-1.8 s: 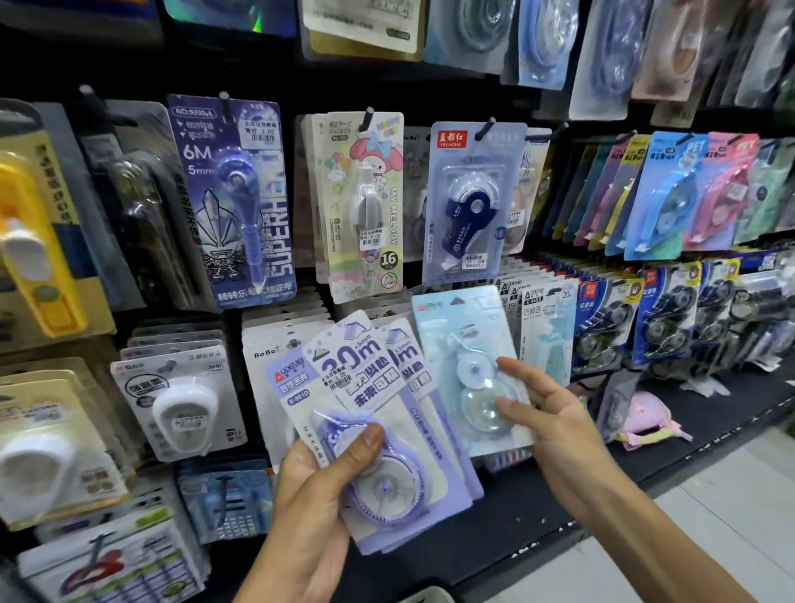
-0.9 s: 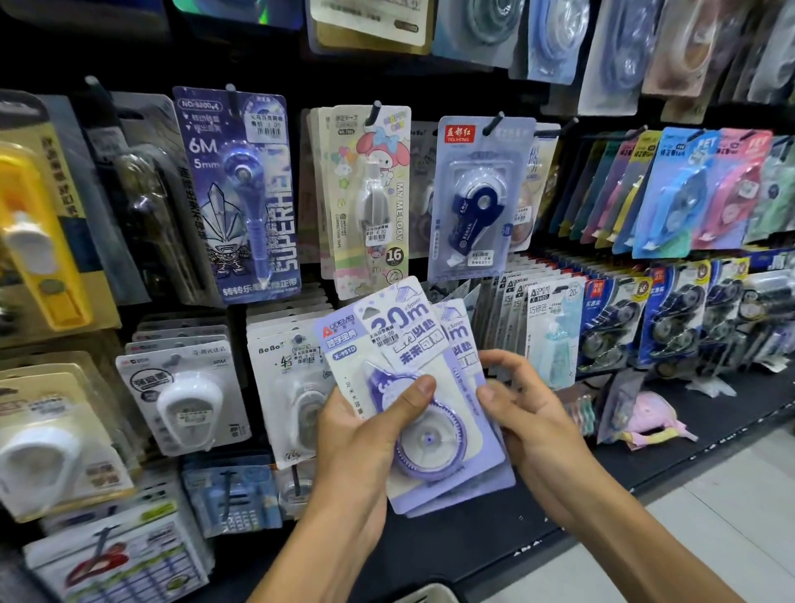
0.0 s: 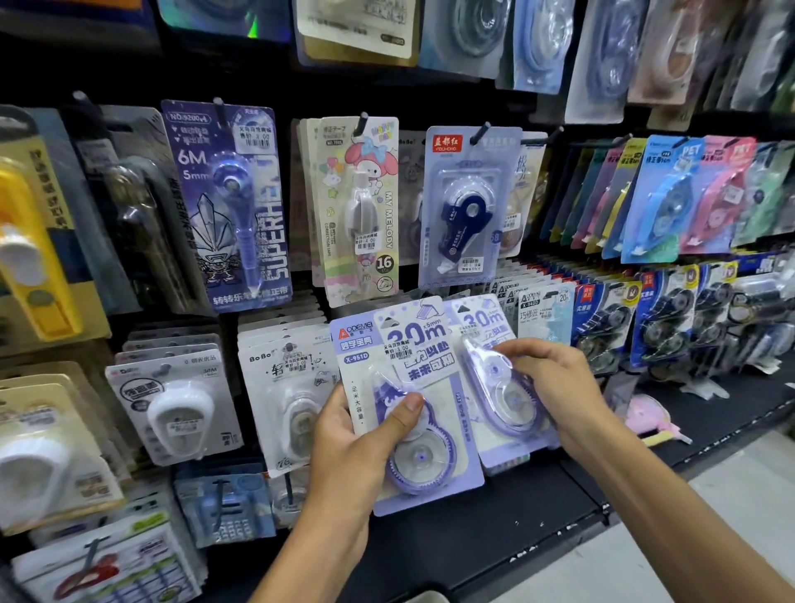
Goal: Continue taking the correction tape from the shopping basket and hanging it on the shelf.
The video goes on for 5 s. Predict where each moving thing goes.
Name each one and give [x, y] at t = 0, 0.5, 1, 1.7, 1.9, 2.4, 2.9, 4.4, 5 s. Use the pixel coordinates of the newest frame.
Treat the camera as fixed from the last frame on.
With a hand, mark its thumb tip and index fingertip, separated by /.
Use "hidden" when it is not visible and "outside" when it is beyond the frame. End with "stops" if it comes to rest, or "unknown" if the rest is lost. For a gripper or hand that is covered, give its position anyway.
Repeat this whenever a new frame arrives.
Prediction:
purple 30m correction tape pack: [497, 379] [426, 368] stops
purple 30m correction tape pack: [406, 404] [397, 414] [498, 381] [482, 369] [463, 357] [446, 371] [461, 355] [473, 354] [473, 354]
left hand: [420, 410]/[396, 370] [405, 406]/[396, 376] [417, 416]/[411, 360] [387, 329]/[393, 309] [397, 321]/[395, 325] [387, 321]/[391, 331] [384, 322]/[390, 328] outside outside
right hand: [509, 365]/[491, 360] [440, 380]/[453, 347] [509, 349]/[494, 336] [496, 334]/[477, 326] [459, 303]/[463, 311] [459, 310]/[469, 323] [467, 309]/[471, 324] outside outside

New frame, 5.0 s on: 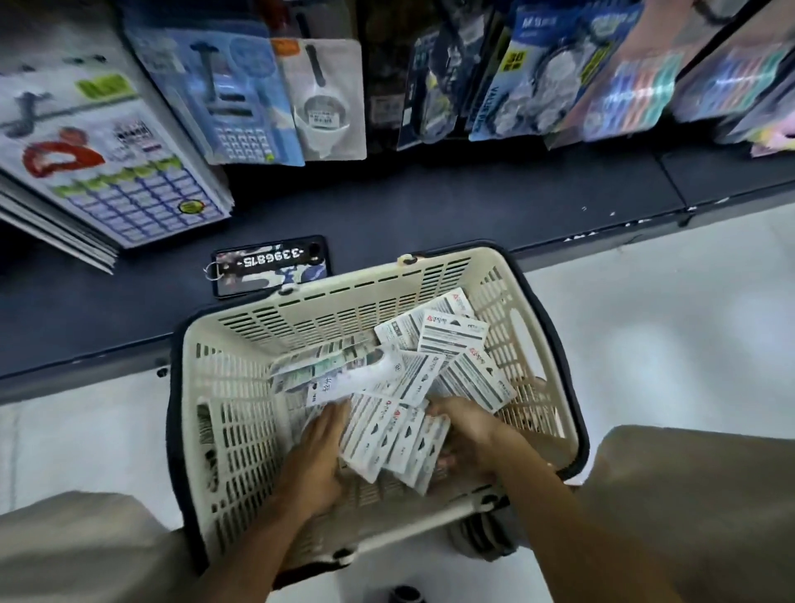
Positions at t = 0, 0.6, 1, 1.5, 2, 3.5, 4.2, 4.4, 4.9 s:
pink correction tape pack: hidden [356, 402] [347, 370] [409, 307] outside hidden hidden hidden hidden
pink correction tape pack: hidden [344, 410] [322, 361] [289, 282] outside hidden hidden hidden hidden
blue PET correction tape pack: hidden [332, 410] [294, 375] [200, 368] hidden hidden hidden hidden hidden
pink correction tape pack: hidden [327, 410] [281, 381] [223, 253] hidden hidden outside outside outside
pink correction tape pack: hidden [318, 407] [264, 381] [195, 271] hidden hidden hidden hidden outside
left hand: [351, 471]/[342, 396] [360, 451]/[318, 390] [335, 404]/[319, 378] [337, 341]/[339, 314] outside unknown
right hand: [427, 414]/[422, 425] [373, 418]/[364, 361] [333, 417]/[354, 378] [423, 282]/[448, 253] outside unknown

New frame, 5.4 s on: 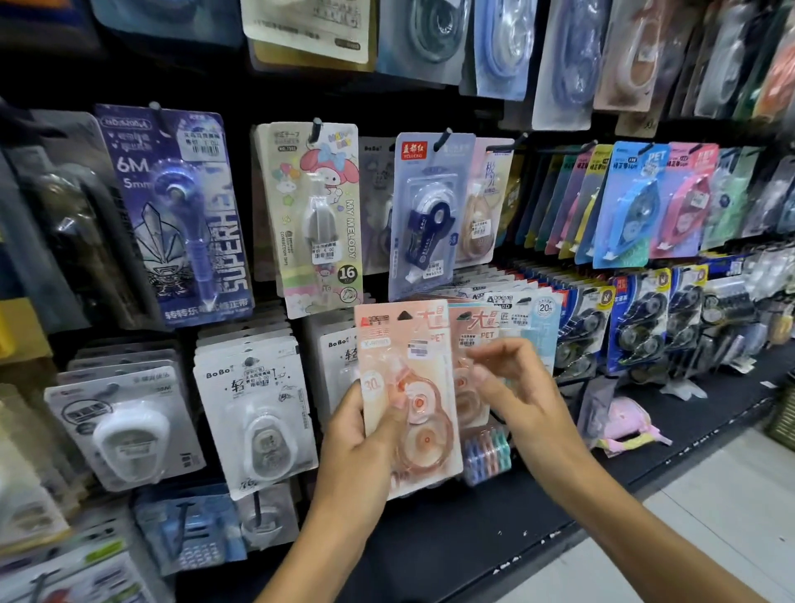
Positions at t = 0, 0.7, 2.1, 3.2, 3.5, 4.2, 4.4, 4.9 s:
pink correction tape pack: [473, 367] [441, 380] hidden hidden hidden hidden hidden hidden
pink correction tape pack: [407, 395] [491, 379] [435, 345] stops
left hand: [404, 394]/[410, 375] [412, 418]/[409, 376] [371, 507]/[378, 474] outside outside outside outside outside
right hand: [468, 368]/[474, 350] [489, 350]/[477, 320] [443, 433]/[447, 401] outside outside outside outside outside

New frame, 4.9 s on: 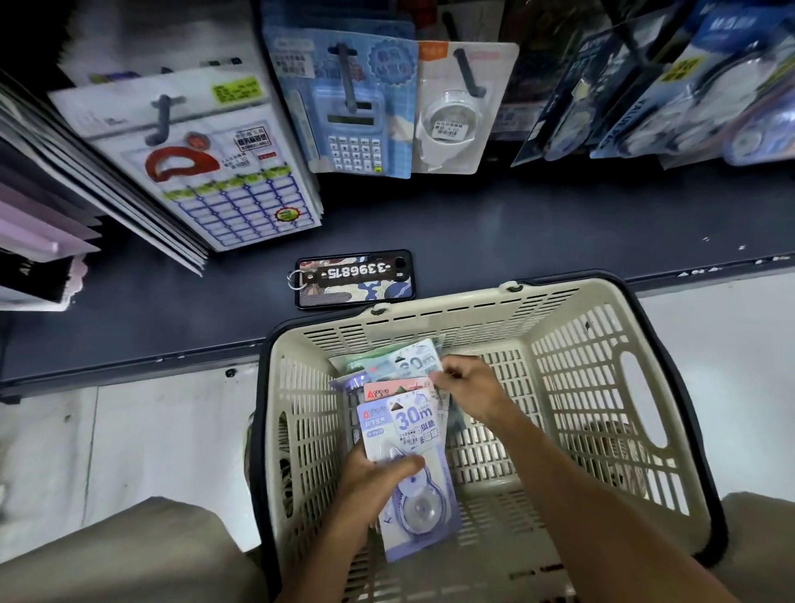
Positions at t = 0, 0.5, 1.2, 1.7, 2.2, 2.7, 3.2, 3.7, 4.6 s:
light blue 30m correction tape pack: [416, 373] [455, 449] [410, 451] [433, 454] [417, 454] [557, 425] hidden hidden hidden
purple 30m correction tape pack: [409, 472] [398, 485] [370, 433] [387, 469] [378, 442] [500, 414] hidden hidden hidden
pink correction tape pack: [397, 389] [381, 392] hidden hidden hidden hidden hidden hidden hidden
left hand: [419, 468]/[412, 449] [416, 436]/[410, 425] [428, 465]/[413, 438] [421, 465]/[412, 434] [432, 460]/[411, 433] [555, 436]/[518, 382] unknown
right hand: [441, 372]/[437, 375] [461, 414]/[459, 417] [444, 409]/[452, 410] [438, 426]/[437, 427] [434, 430]/[425, 429] [569, 434]/[589, 354] unknown

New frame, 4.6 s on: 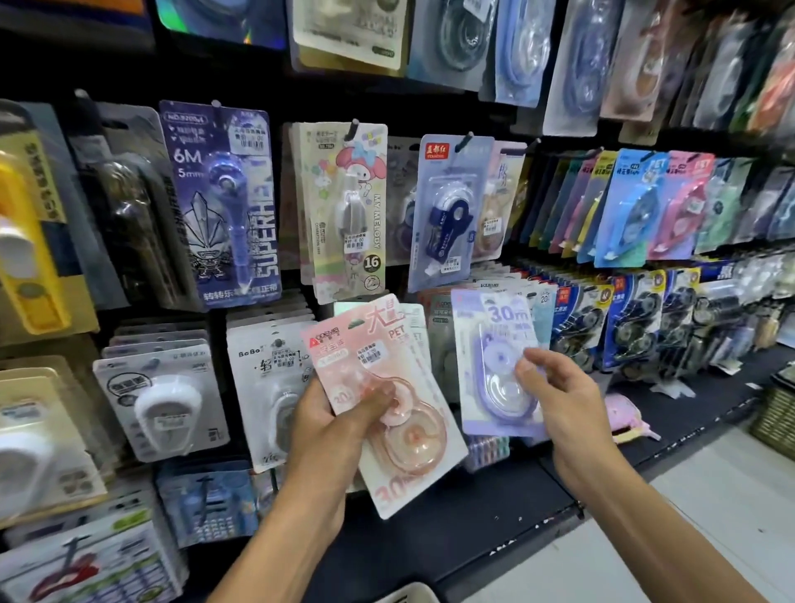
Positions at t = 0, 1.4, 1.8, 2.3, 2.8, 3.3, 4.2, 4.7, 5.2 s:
pink correction tape pack: [388, 404] [506, 360] [476, 359] [493, 316] [493, 316] hidden hidden hidden hidden
green correction tape pack: [416, 329] [394, 380] [391, 383] [441, 378] [487, 367] [456, 360] stops
white correction tape pack: hidden hidden hidden hidden hidden hidden outside outside [404, 515]
green correction tape pack: hidden hidden hidden hidden hidden hidden outside [341, 571] [327, 444]
left hand: [391, 393]/[377, 365] [393, 387]/[383, 360] [390, 386]/[377, 359] [438, 376]/[431, 350] [394, 403]/[388, 340] outside/[315, 599] outside outside [279, 596]/[298, 538]
right hand: [516, 365]/[518, 358] [516, 372]/[513, 362] [480, 362]/[484, 353] [449, 388]/[462, 351] [490, 356]/[485, 318] [448, 476]/[445, 460] outside outside/[406, 578] [422, 498]/[439, 477]

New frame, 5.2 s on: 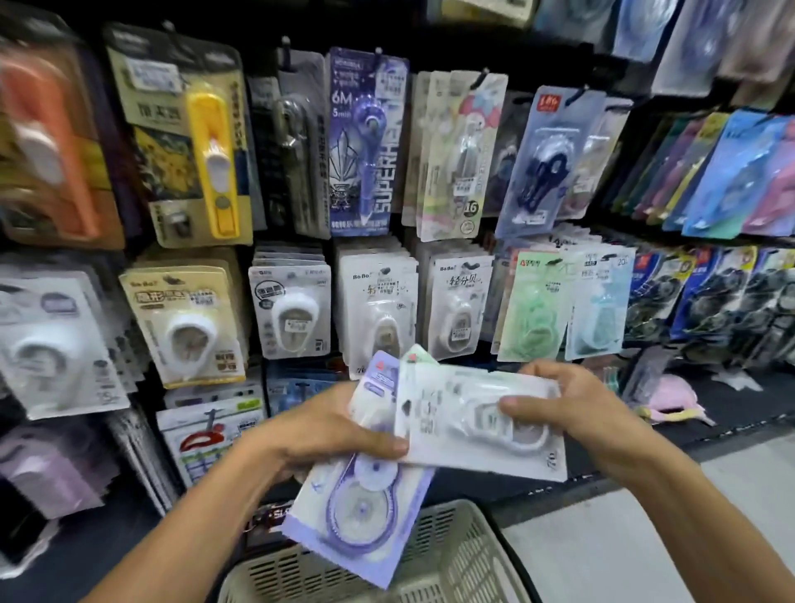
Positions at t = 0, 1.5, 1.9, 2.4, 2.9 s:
white correction tape pack: [482, 420] [382, 310] stops
purple 30m correction tape pack: [364, 472] [508, 328] [570, 313] [545, 306] hidden
green correction tape pack: [419, 358] [440, 345] [457, 340] [481, 335] [561, 312]
left hand: [392, 451]/[404, 417] [459, 352]/[449, 311] [457, 350]/[448, 316] [484, 346]/[481, 315] [562, 309]/[552, 287]
right hand: [509, 399]/[519, 391] [525, 352]/[528, 323] [585, 323]/[587, 306] [545, 313]/[548, 288] [567, 298]/[585, 262]

